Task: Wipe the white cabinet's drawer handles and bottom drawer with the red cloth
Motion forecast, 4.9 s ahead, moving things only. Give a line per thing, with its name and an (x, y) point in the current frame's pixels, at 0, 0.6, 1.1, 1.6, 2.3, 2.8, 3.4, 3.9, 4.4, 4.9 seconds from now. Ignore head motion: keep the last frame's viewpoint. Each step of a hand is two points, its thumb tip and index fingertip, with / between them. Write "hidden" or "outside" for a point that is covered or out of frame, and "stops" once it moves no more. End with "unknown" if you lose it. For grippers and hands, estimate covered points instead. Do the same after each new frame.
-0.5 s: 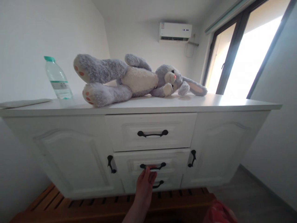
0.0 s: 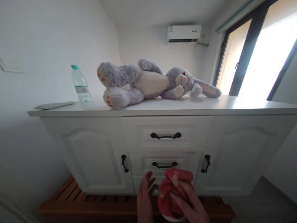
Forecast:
red cloth: (173, 191) (149, 156) (198, 157) (182, 173) (134, 161) (163, 158) (183, 169) (146, 165) (171, 158) (156, 161)
left hand: (144, 177)/(148, 173) (152, 171)/(150, 162) (204, 172)/(200, 162) (185, 184)/(184, 178) (132, 172)/(133, 166) (162, 167)/(162, 162) (183, 183)/(181, 173) (141, 177)/(142, 168) (169, 172)/(169, 163) (153, 178)/(153, 167)
right hand: (169, 202)/(161, 190) (151, 171)/(146, 165) (202, 170)/(193, 163) (182, 187)/(176, 177) (131, 177)/(126, 167) (166, 169)/(161, 163) (185, 179)/(175, 172) (142, 177)/(139, 169) unknown

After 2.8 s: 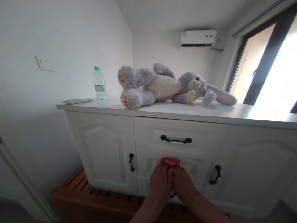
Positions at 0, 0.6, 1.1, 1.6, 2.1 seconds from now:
red cloth: (171, 162) (190, 177) (152, 167) (178, 164) (163, 165)
left hand: (169, 171)/(169, 166) (189, 192)/(188, 181) (148, 178)/(148, 169) (176, 178)/(176, 168) (159, 181)/(159, 170)
right hand: (173, 174)/(167, 167) (192, 188)/(182, 179) (147, 179)/(145, 170) unknown

